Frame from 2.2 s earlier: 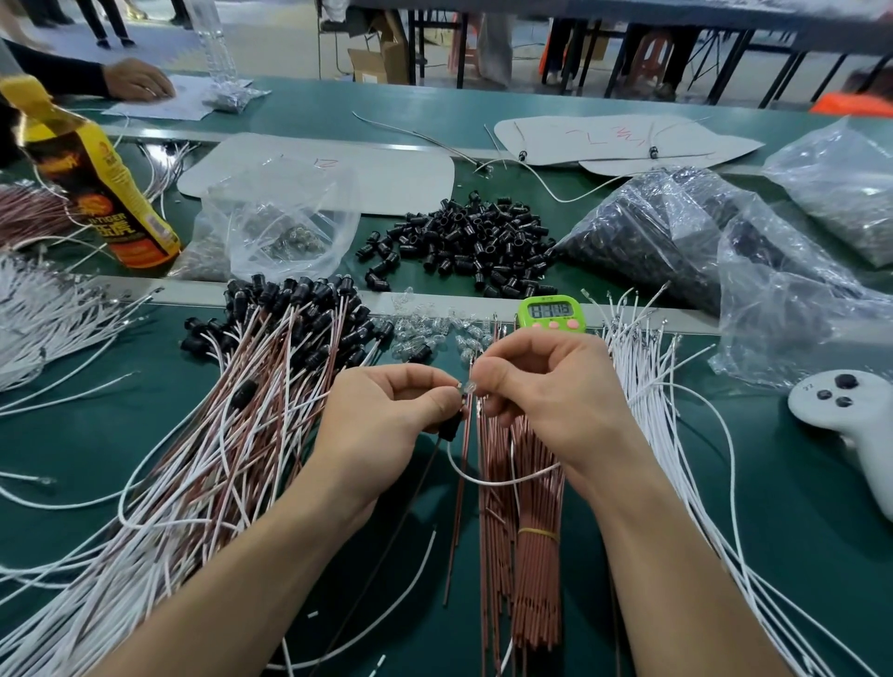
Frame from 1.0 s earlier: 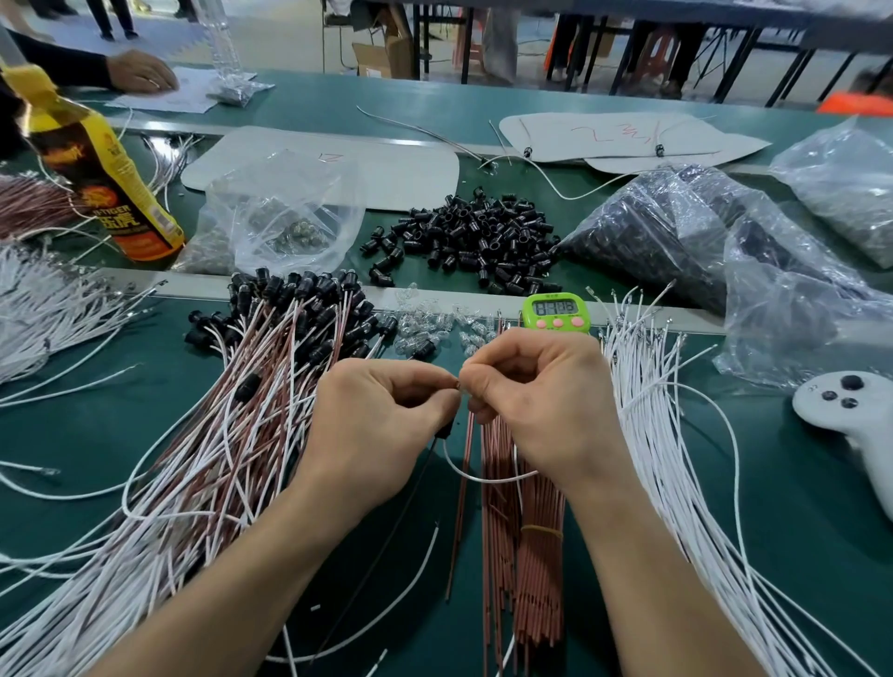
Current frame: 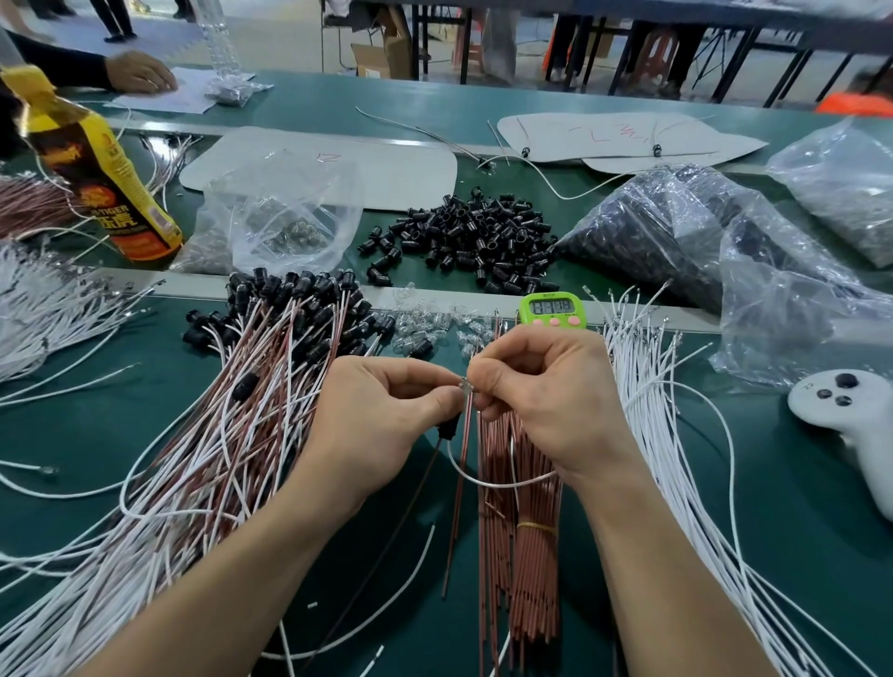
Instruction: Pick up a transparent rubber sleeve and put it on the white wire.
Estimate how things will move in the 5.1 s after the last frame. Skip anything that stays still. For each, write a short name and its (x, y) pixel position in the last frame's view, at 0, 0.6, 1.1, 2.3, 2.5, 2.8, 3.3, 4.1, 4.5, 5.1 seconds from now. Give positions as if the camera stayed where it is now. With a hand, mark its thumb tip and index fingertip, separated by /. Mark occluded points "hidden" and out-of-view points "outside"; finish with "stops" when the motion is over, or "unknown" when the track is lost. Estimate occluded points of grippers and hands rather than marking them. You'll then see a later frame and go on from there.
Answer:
black rubber sleeve: (448, 426) (441, 431) (440, 433) (445, 424) (438, 414) (434, 407) (432, 396) (421, 374) (429, 365) (431, 364)
white wire: (502, 486) (493, 482) (492, 484) (495, 474) (495, 469) (491, 468) (488, 457) (588, 422) stops
copper-brown wire: (398, 528) (399, 534) (401, 536) (429, 530) (421, 528) (417, 523) (426, 518) (443, 513) hidden hidden
left hand: (461, 395)/(466, 378) (458, 390)/(469, 376) (453, 389)/(469, 377) (451, 389)/(451, 387) (450, 383)/(443, 375) (454, 380)/(445, 365) (427, 363)/(431, 364) (415, 347)/(416, 343) (419, 353)/(422, 350) (432, 365)/(428, 337)
right hand: (466, 366)/(473, 369) (455, 368)/(459, 373) (451, 369)/(454, 373) (454, 359)/(446, 362) (439, 395)/(442, 395) (427, 394)/(435, 400) (447, 419)/(437, 409) (432, 395)/(429, 391) (427, 377)/(422, 361) (432, 367)/(427, 366)

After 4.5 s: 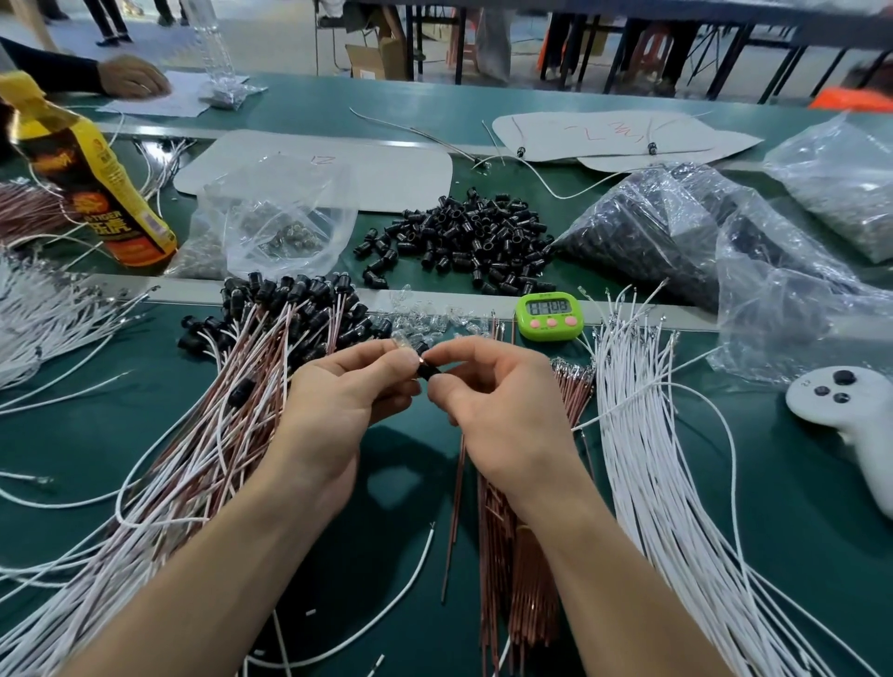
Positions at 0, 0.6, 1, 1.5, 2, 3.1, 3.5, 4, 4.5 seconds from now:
black rubber sleeve: (427, 368) (429, 368) hidden hidden hidden hidden (443, 386) (450, 377) (450, 384)
left hand: (417, 356)/(420, 353) (430, 369)/(426, 340) (437, 374)/(433, 344) (446, 380)/(444, 349) (444, 389)/(437, 342) (439, 383)/(434, 347) (437, 376)/(432, 353) (442, 377)/(440, 351) (449, 399)/(442, 357)
right hand: (426, 380)/(420, 365) (431, 371)/(425, 369) (445, 369)/(441, 369) (442, 385)/(446, 377) (444, 393)/(449, 389) (438, 386)/(439, 377) (445, 390)/(432, 376) (452, 392)/(458, 374) (449, 393)/(460, 381)

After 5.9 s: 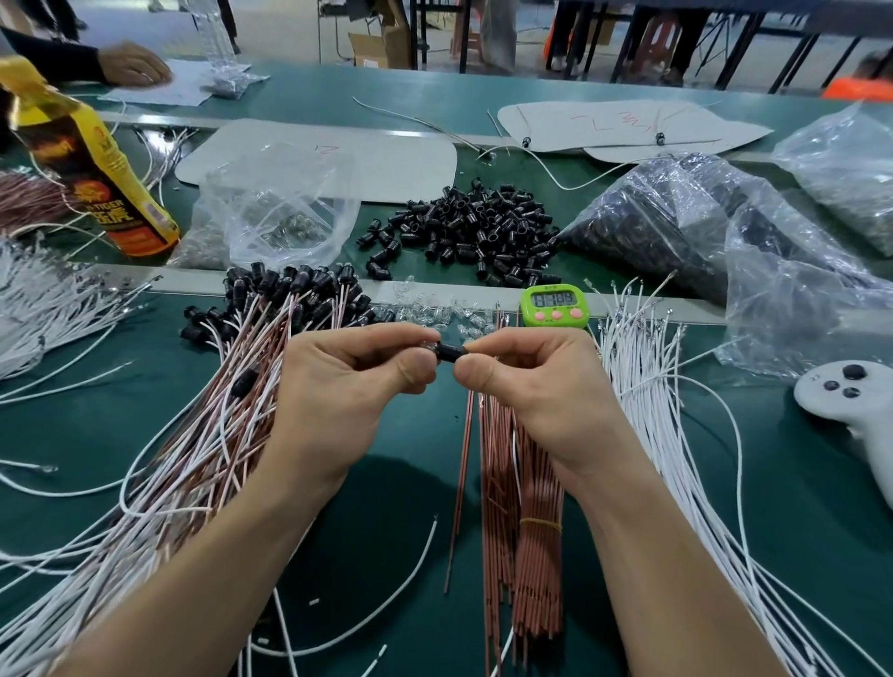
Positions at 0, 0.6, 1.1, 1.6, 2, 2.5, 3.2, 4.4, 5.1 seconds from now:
black rubber sleeve: (448, 353) (444, 367) (436, 360) (429, 352) (423, 346) (427, 354) (453, 357) (447, 369) (439, 370)
left hand: (438, 356)/(439, 330) (457, 383)/(457, 338) (448, 358)/(462, 342) (442, 354)/(451, 343) (404, 307)/(444, 333) (410, 332)/(444, 344) (435, 366)/(451, 316) (430, 362)/(443, 359) (435, 335)/(421, 395)
right hand: (444, 365)/(456, 360) (458, 368)/(450, 359) (432, 369)/(438, 407) (427, 366)/(422, 395) (419, 361)/(416, 359) (429, 362)/(426, 358) (464, 340)/(448, 390) (455, 365)/(446, 387) (444, 368)/(432, 386)

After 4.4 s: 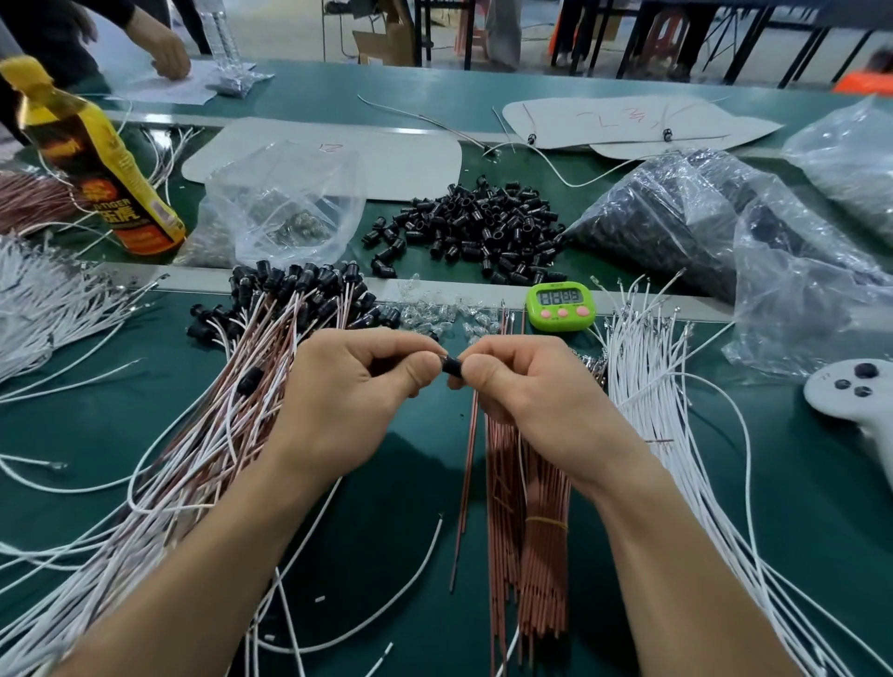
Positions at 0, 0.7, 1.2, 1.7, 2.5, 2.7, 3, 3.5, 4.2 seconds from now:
black rubber sleeve: (452, 367) (444, 368) (454, 355) (479, 348) (452, 368) (449, 363) (462, 377) (461, 364) (399, 317)
white wire: hidden hidden hidden hidden (480, 429) (481, 430) (492, 434) (498, 434) (433, 462)
copper-brown wire: (656, 441) hidden hidden hidden hidden hidden hidden hidden (375, 525)
left hand: (434, 360)/(448, 357) (440, 332)/(426, 393) (433, 352)/(451, 326) (440, 394)/(452, 381) (473, 379)/(473, 341) (479, 377)/(472, 329) (485, 389)/(485, 348) (485, 379)/(482, 333) (406, 332)/(424, 333)
right hand: (460, 363)/(450, 385) (449, 366)/(437, 384) (469, 382)/(448, 355) (460, 367)/(462, 346) (433, 383)/(439, 362) (441, 386)/(454, 371) (444, 392)/(459, 384) (448, 383)/(458, 373) (435, 386)/(437, 392)

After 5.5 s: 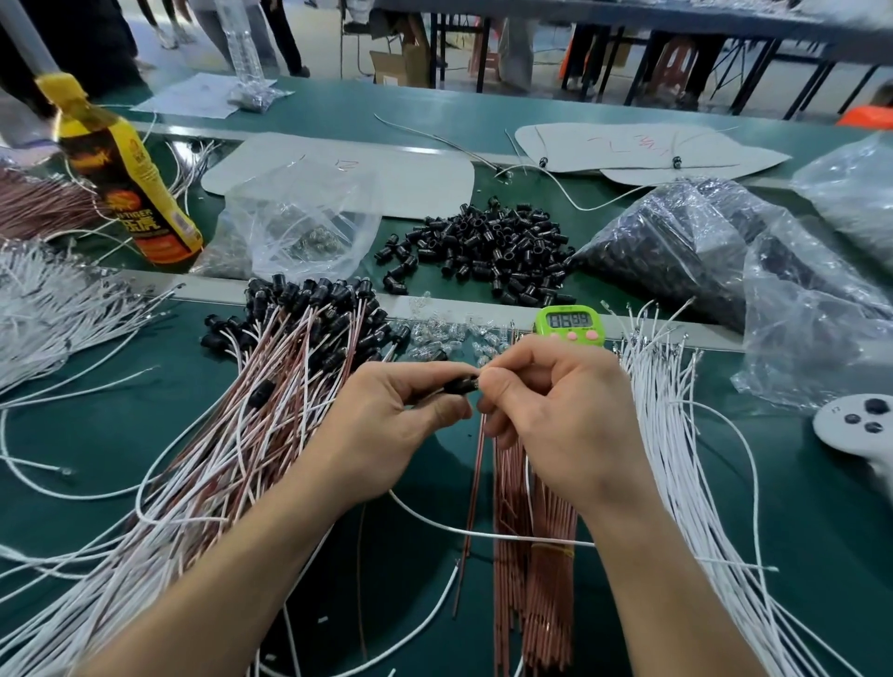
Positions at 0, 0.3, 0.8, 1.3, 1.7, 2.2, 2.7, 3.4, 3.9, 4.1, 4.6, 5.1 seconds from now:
black rubber sleeve: (459, 385) (462, 388) (451, 402) (459, 379) (450, 376) (452, 379) (459, 389) (456, 399) (457, 407) (470, 373) (472, 386) (403, 302)
white wire: (495, 536) (497, 532) (493, 544) (502, 537) (495, 550) (496, 548) (497, 548) (498, 556) (498, 565) (495, 558) (490, 575) (424, 513)
copper-brown wire: (361, 544) (353, 544) (335, 551) (351, 543) (352, 531) (353, 527) (362, 528) (364, 535) (366, 541) (378, 528) (377, 534) (373, 540)
left hand: (466, 402)/(486, 372) (470, 403)/(487, 380) (453, 417)/(485, 398) (449, 385)/(448, 379) (458, 379)/(463, 368) (455, 386)/(464, 370) (467, 393)/(464, 376) (464, 400)/(456, 392) (464, 410)/(458, 401) (463, 381)/(471, 373) (465, 384)/(470, 391) (389, 309)/(404, 308)
right hand: (487, 374)/(483, 389) (487, 371)/(485, 390) (469, 394)/(473, 410) (486, 378)/(492, 391) (480, 360)/(483, 383) (481, 362)/(485, 383) (473, 365)/(481, 391) (461, 388)/(447, 363) (459, 392)/(441, 376) (497, 339)/(455, 354) (478, 365)/(454, 371) (359, 416)/(362, 374)

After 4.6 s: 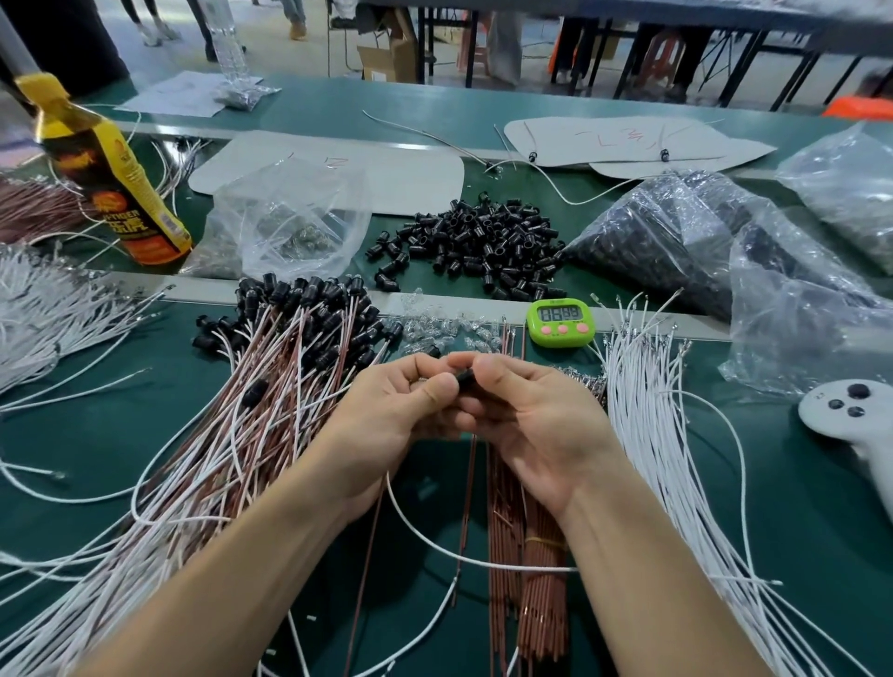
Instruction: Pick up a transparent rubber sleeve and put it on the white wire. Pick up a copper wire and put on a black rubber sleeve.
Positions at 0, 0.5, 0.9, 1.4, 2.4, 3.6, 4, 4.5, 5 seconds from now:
black rubber sleeve: (465, 380) (394, 299) (246, 209) (313, 275) hidden hidden hidden hidden hidden
white wire: (486, 564) (420, 506) (370, 519) (284, 610) hidden hidden hidden hidden hidden
copper-brown wire: (374, 528) (370, 534) (247, 353) (281, 395) hidden hidden hidden hidden hidden
black rubber sleeve: hidden hidden hidden hidden hidden hidden hidden (394, 350) (417, 377)
copper-brown wire: hidden hidden hidden hidden hidden hidden (541, 289) (523, 311) (538, 307)
left hand: (458, 378)/(463, 385) (381, 306)/(396, 305) (244, 214)/(253, 223) (307, 278)/(294, 249) (359, 393)/(334, 295) (389, 268)/(405, 273) (424, 228)/(414, 268) (426, 359)/(419, 346) (440, 391)/(456, 372)
right hand: (470, 360)/(446, 366) (353, 412)/(355, 371) (240, 413)/(194, 467) (247, 461)/(231, 518) (380, 388)/(351, 378) (476, 421)/(477, 410) (525, 334)/(506, 343) (495, 332)/(503, 320) (471, 346)/(468, 347)

